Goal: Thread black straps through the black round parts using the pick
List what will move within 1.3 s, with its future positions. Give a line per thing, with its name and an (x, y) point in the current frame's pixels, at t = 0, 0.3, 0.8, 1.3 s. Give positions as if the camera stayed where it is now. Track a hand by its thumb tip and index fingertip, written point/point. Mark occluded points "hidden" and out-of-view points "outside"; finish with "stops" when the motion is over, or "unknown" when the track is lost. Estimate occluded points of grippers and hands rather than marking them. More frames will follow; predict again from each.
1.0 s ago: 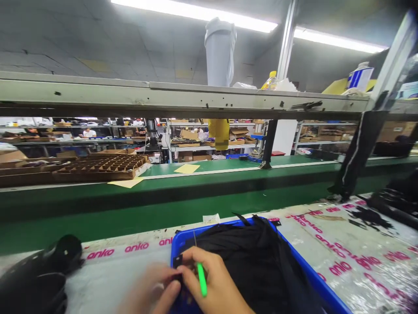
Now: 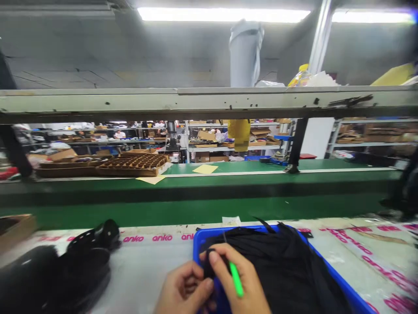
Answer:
green-handled pick: (235, 277) (248, 254) (234, 261) (232, 272)
black round part: (108, 235) (108, 235) (155, 245) (185, 240)
black strap: (209, 264) (229, 246) (214, 252) (210, 252)
left hand: (215, 277)/(205, 288) (141, 260)/(144, 243) (150, 252)/(152, 256) (189, 244)/(189, 233)
right hand: (211, 253)/(203, 257) (228, 237)/(222, 254) (215, 246)/(212, 261) (214, 252)/(207, 249)

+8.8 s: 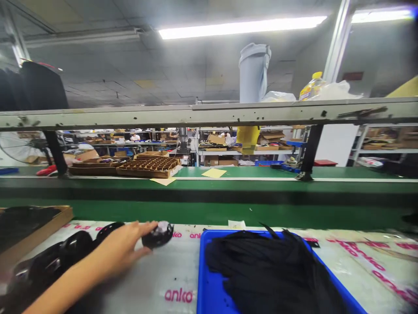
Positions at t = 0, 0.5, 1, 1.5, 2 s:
green-handled pick: hidden (231, 266) (222, 247) (233, 255) (237, 262)

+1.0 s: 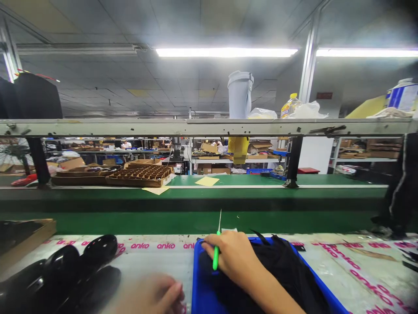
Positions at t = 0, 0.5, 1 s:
green-handled pick: (216, 253) (226, 262) (230, 268)
right hand: (205, 243)/(208, 246) (223, 250)/(221, 256) (218, 254)/(212, 260)

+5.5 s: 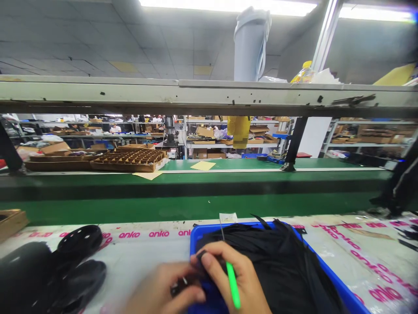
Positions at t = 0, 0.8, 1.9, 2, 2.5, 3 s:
green-handled pick: (232, 281) (229, 268) (227, 289) (229, 281) (228, 278) (227, 271)
black round part: (182, 287) (176, 243) (178, 254) (180, 255) (184, 260) (185, 259)
black strap: (201, 261) (199, 293) (198, 284) (202, 282) (208, 284) (208, 287)
left hand: (195, 277)/(196, 267) (187, 256)/(169, 221) (190, 261)/(168, 229) (190, 262)/(170, 230) (197, 267)/(179, 232) (195, 267)/(182, 234)
right hand: (202, 256)/(196, 263) (206, 251)/(201, 258) (206, 265)/(197, 258) (206, 261)/(202, 265) (206, 267)/(202, 276) (204, 261)/(204, 270)

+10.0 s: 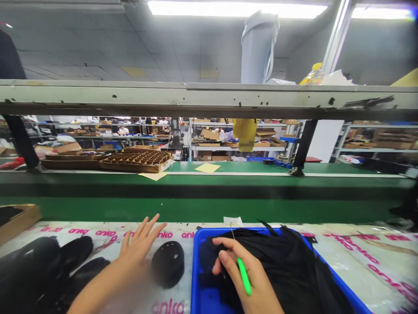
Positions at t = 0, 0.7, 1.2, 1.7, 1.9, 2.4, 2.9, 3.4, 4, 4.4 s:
green-handled pick: (243, 273) (249, 296) (245, 300) (246, 283) (243, 286) (243, 281) (243, 291) (247, 271) stops
black round part: (168, 263) (211, 263) (207, 264) (195, 257) (189, 256) (186, 262) (166, 281) (171, 269) (169, 261) (167, 260)
black strap: (222, 262) (230, 280) (227, 288) (215, 267) (208, 271) (213, 278) (212, 293) (215, 274) (206, 274) (204, 273)
left hand: (139, 264)/(164, 231) (171, 259)/(182, 247) (185, 260)/(196, 249) (193, 253)/(188, 241) (186, 246)/(187, 236) (190, 248)/(193, 238) (186, 256)/(195, 246) (188, 246)/(191, 241) (186, 240)/(185, 240) (183, 240)/(185, 237)
right hand: (220, 250)/(212, 247) (225, 273)/(218, 273) (222, 283)/(217, 283) (219, 257)/(210, 264) (213, 264)/(207, 268) (212, 262)/(218, 276) (205, 275)/(218, 284) (230, 251)/(224, 236) unknown

